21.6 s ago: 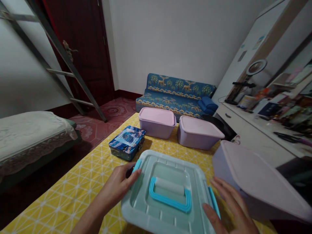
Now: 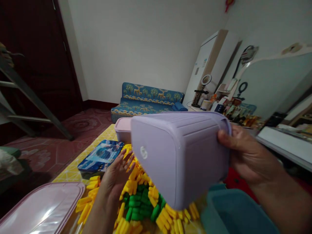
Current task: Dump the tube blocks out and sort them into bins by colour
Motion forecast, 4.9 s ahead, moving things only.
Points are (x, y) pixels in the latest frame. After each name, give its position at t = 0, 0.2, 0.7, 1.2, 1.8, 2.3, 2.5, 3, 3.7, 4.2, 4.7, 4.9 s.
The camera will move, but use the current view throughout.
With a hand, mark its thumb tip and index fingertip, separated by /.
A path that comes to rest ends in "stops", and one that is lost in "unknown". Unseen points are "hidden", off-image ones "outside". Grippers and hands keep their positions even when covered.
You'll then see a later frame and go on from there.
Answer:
purple plastic bin: (180, 155) (212, 132) (210, 163) (209, 166) (213, 167) stops
right hand: (213, 135)/(203, 121) (216, 144)/(214, 141) (210, 180)/(216, 184) (194, 169)/(199, 170) outside outside outside (88, 208)/(92, 191) (155, 168)/(154, 171) (159, 167)/(157, 171) stops

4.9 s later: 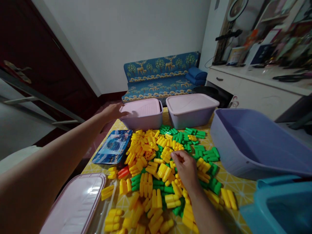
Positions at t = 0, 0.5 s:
right hand: (173, 153)/(172, 157) (165, 159)/(163, 159)

